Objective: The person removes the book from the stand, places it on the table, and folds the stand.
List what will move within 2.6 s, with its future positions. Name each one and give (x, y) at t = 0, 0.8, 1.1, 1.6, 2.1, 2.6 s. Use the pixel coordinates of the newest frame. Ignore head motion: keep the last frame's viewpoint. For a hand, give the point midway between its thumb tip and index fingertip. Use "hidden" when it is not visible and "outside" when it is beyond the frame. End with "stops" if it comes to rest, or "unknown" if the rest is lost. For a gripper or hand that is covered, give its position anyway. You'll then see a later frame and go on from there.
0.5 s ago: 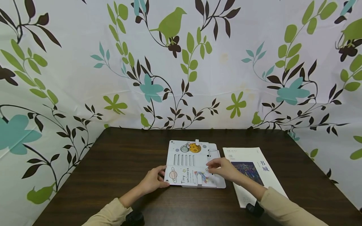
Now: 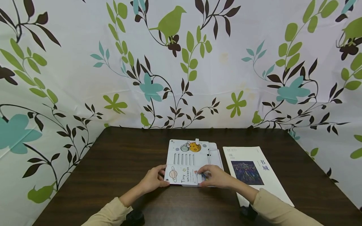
right hand: (197, 183) (197, 182) (197, 176) (200, 144) stops

